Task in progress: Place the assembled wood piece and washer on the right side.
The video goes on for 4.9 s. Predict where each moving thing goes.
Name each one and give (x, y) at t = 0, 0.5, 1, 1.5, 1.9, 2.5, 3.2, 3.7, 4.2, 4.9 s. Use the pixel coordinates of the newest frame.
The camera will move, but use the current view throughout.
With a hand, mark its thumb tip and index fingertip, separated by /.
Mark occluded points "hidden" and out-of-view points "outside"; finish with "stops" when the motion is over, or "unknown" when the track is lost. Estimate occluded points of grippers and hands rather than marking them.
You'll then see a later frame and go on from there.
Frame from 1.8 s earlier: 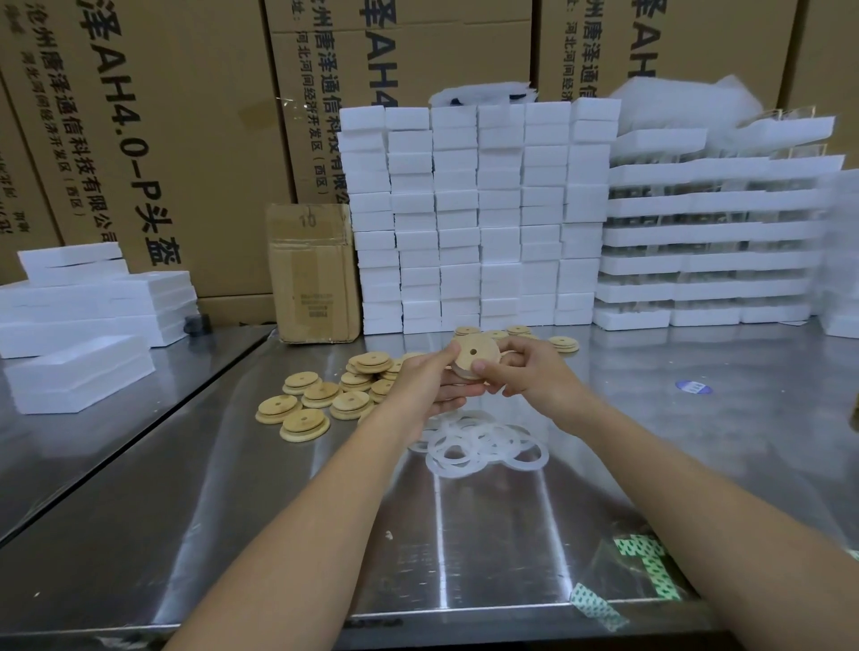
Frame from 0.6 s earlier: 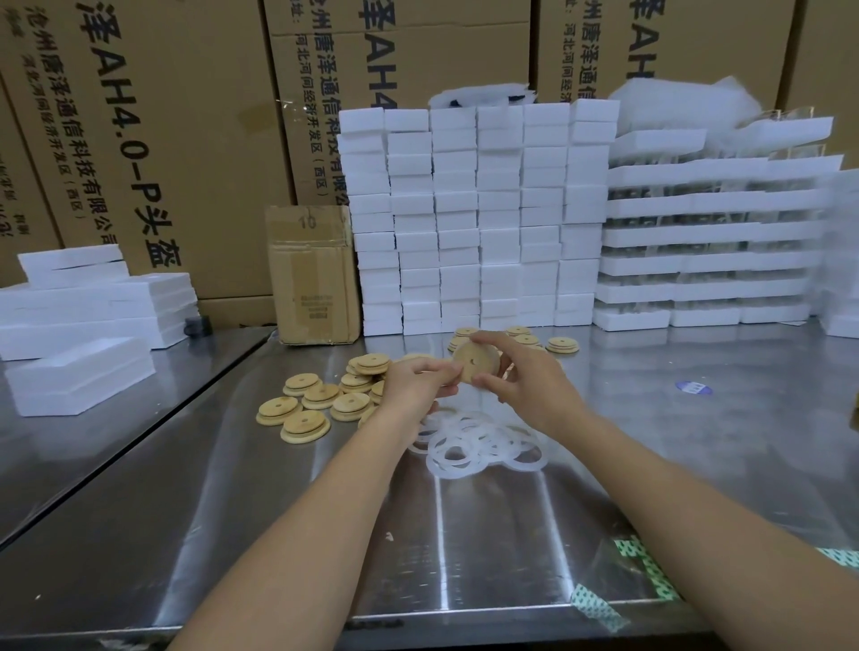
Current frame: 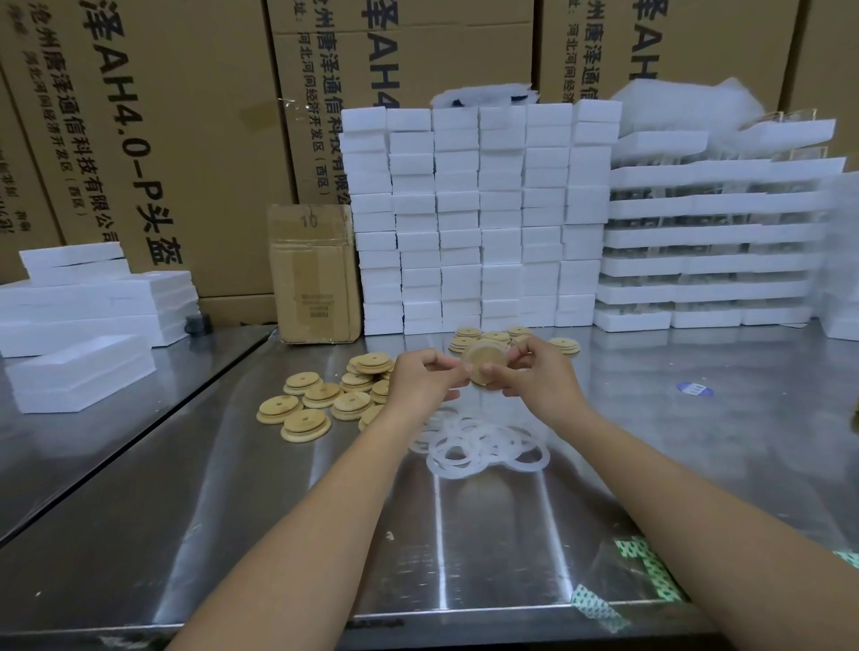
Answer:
round wooden lid with white washer: (486, 362) (487, 365) (485, 362) (485, 364) (481, 365) (481, 362) (478, 361) (477, 359) (479, 361) (467, 377)
left hand: (470, 367)/(462, 371) (473, 375)/(464, 371) (470, 374)/(463, 374) (467, 369)/(461, 369) (472, 376)/(462, 371) (475, 376)/(459, 373) (473, 365)/(463, 350) (474, 367)/(460, 354) (473, 360)/(464, 353) (496, 381)/(477, 367)
right hand: (484, 370)/(511, 365) (483, 371)/(508, 372) (484, 371)/(508, 363) (487, 366)/(509, 365) (483, 369)/(505, 366) (485, 361)/(502, 358) (488, 353)/(488, 362) (489, 363)/(485, 366) (487, 360)/(483, 386) (481, 368)/(471, 361)

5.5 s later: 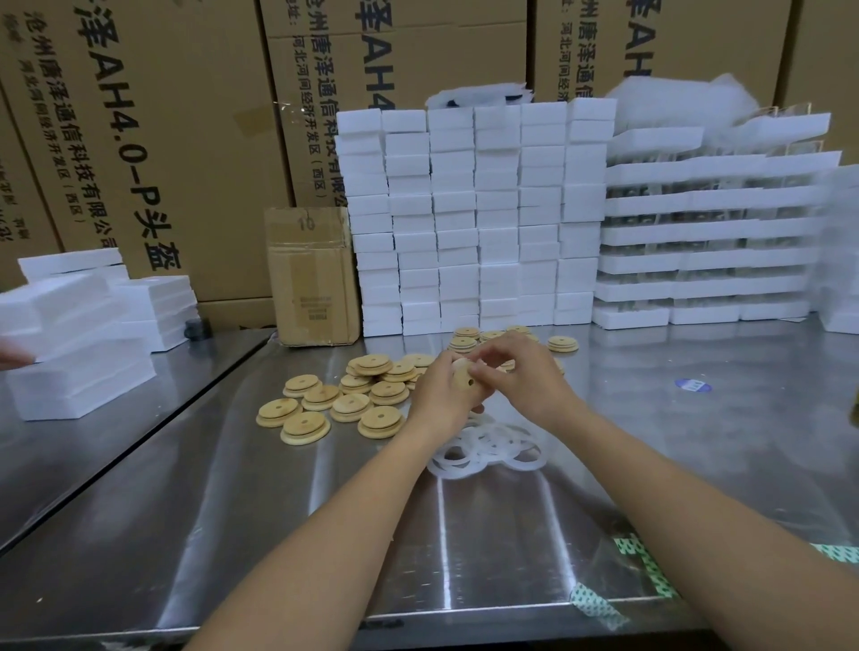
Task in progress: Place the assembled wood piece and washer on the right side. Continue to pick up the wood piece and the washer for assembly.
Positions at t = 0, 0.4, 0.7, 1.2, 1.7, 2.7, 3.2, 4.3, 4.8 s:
round wooden lid with white washer: (467, 376) (470, 378) (464, 363) (467, 367) (462, 363) (470, 376) (532, 397) (521, 374) (521, 373)
left hand: (493, 377)/(474, 370) (488, 384)/(466, 378) (485, 360)/(478, 358) (457, 342)/(476, 355) (447, 333)/(463, 344) (449, 353)/(479, 369) (415, 356)/(438, 353) (402, 400)/(408, 378) (403, 392)/(401, 390)
right hand: (472, 368)/(469, 362) (480, 373)/(493, 404) (486, 354)/(494, 379) (486, 356)/(494, 377) (475, 372)/(475, 386) (474, 361)/(478, 369) (539, 375)/(548, 385) (512, 387)/(516, 383) (467, 418)/(472, 416)

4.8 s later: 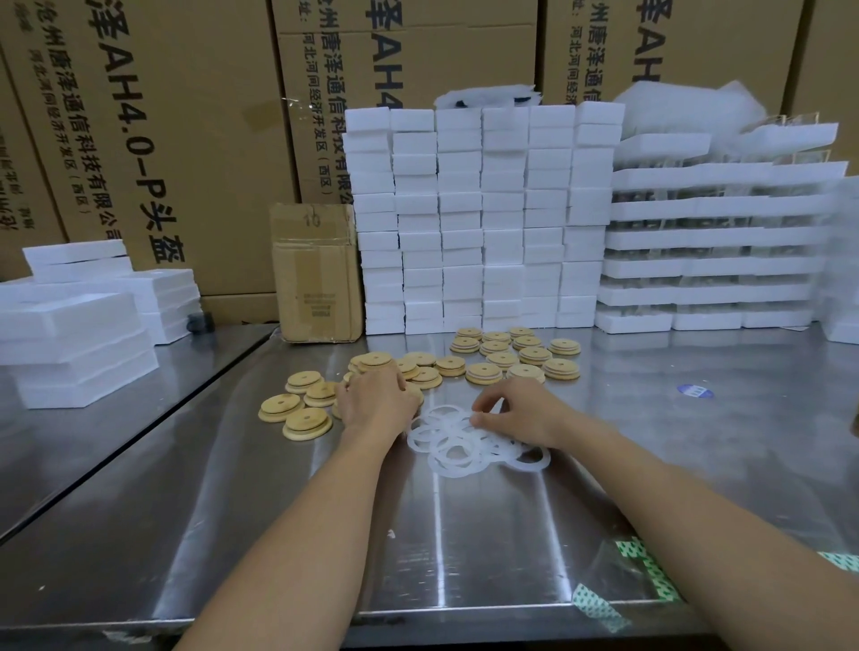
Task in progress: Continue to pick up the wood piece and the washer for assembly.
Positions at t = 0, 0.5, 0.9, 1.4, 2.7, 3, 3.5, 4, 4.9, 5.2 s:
round wooden lid: (388, 388) (426, 360) (445, 367) (461, 375) (483, 401) (482, 400) stops
white silicone washer: (472, 424) (471, 403) (466, 394) (467, 386) (484, 394) (490, 362) (474, 403) stops
left hand: (406, 390)/(404, 388) (430, 364)/(413, 341) (434, 357)/(442, 359) (454, 374)/(460, 355) (511, 399)/(501, 377) (480, 377)/(485, 398) (479, 371)/(476, 396) (478, 377)/(482, 377) (476, 385)/(467, 382) (479, 383)/(469, 382)
right hand: (470, 418)/(474, 416) (479, 390)/(480, 390) (477, 377)/(485, 379) (479, 370)/(486, 373) (487, 373)/(496, 380) (498, 337)/(502, 347) (479, 383)/(488, 391) (482, 376)/(493, 385) stops

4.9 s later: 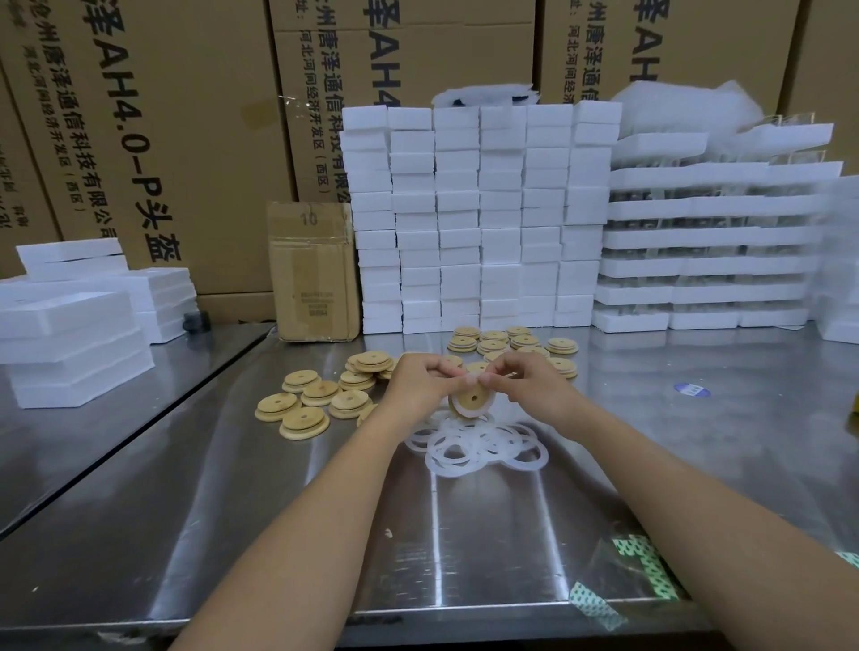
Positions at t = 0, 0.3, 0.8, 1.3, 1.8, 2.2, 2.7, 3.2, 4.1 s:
round wooden lid: (471, 396) (472, 398) (473, 398) (471, 397) (472, 396) (469, 395) (469, 393) (470, 395) (458, 351)
white silicone washer: (471, 399) (472, 399) (473, 399) (471, 399) (472, 399) (469, 397) (469, 393) (470, 395) (458, 351)
left hand: (474, 384)/(465, 381) (476, 382)/(467, 381) (469, 389)/(460, 390) (470, 389)/(456, 389) (466, 400)/(451, 399) (454, 403)/(445, 403) (455, 402)/(445, 404) (459, 411)/(446, 412) (461, 339)/(464, 348)
right hand: (481, 377)/(488, 385) (482, 376)/(486, 383) (484, 380)/(488, 384) (485, 384)/(490, 387) (487, 384)/(493, 393) (488, 389)/(490, 395) (487, 391)/(495, 405) (486, 401)/(495, 410) (482, 345)/(478, 355)

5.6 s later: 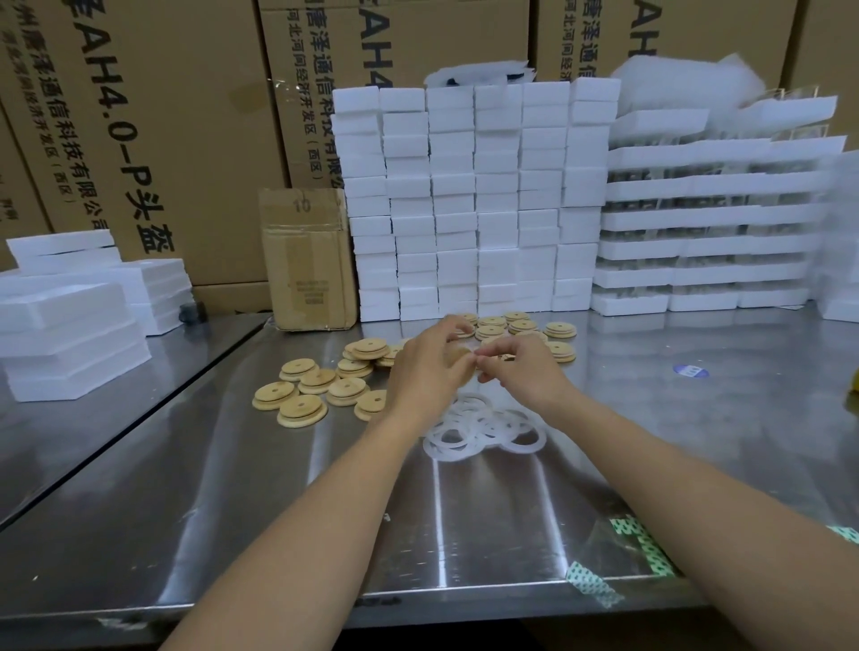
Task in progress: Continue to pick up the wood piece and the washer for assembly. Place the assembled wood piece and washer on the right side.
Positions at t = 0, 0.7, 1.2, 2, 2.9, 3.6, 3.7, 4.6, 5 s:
round wooden lid: (459, 357) (457, 365) (479, 355) (528, 383) (528, 370) (537, 369) (537, 369) hidden hidden
white silicone washer: hidden (457, 366) (479, 356) (528, 383) (528, 370) (537, 369) (537, 369) hidden hidden
round wooden lid: (348, 389) (348, 389) (348, 389) (348, 389) (350, 382) (408, 339) (411, 333) (450, 368) (469, 378)
white silicone washer: hidden hidden hidden hidden hidden hidden (474, 405) (463, 369) (472, 375)
left hand: (475, 354)/(474, 333) (456, 344)/(456, 340) (461, 356)/(458, 362) (400, 393)/(393, 380) (375, 372)/(379, 362) (398, 314)/(416, 341) (405, 306)/(416, 338) (455, 341)/(464, 353) (483, 349)/(479, 367)
right hand: (475, 356)/(472, 361) (474, 354)/(475, 351) (490, 340)/(492, 340) (526, 368)/(545, 375) (514, 368)/(520, 359) (473, 400)/(470, 392) (469, 404)/(464, 395) (470, 358)/(470, 354) (479, 358)/(473, 356)

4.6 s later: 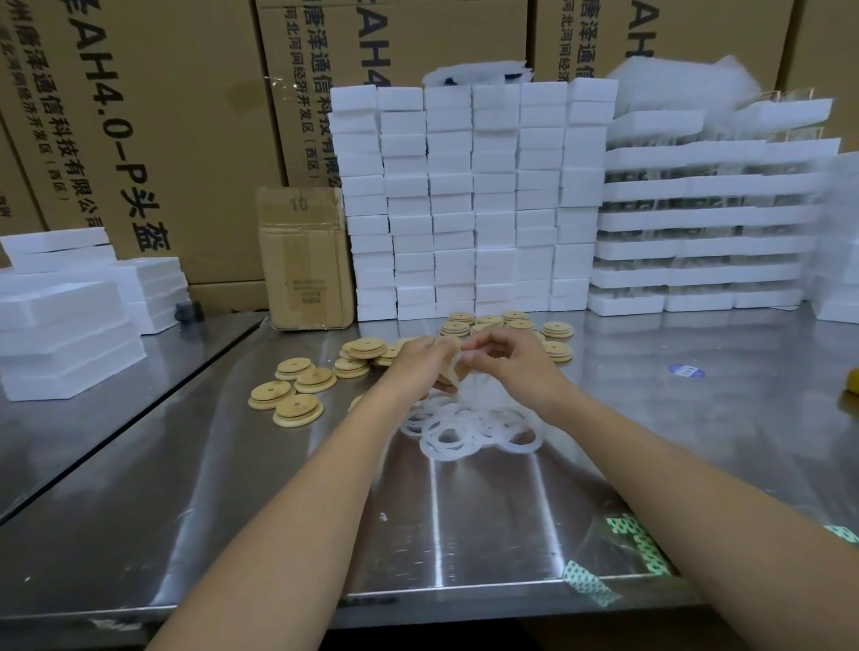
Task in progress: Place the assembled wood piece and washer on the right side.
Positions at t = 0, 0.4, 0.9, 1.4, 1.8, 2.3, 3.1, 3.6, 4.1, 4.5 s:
round wooden lid: (447, 368) (466, 377) (477, 389) (475, 388) (475, 388) (473, 388) (474, 389) (477, 386) (476, 387) (475, 371)
white silicone washer: (460, 369) (469, 375) (470, 378) (470, 381) (471, 380) (469, 380) (474, 382) (477, 381) (478, 384) (476, 371)
left hand: (452, 341)/(461, 353) (481, 348)/(476, 367) (464, 389)/(471, 382) (461, 359)/(474, 371) (463, 374)/(480, 368) (463, 362)/(477, 372) (468, 360)/(478, 364) (472, 363)/(480, 360) (466, 366)/(479, 359) (463, 358)/(471, 346)
right hand: (467, 358)/(467, 353) (476, 358)/(470, 356) (465, 357)/(471, 360) (466, 358)/(472, 363) (467, 358)/(473, 363) (466, 358)/(471, 365) (476, 365)/(486, 370) (485, 374)/(499, 376) (489, 392)/(503, 392) (484, 375)/(495, 380)

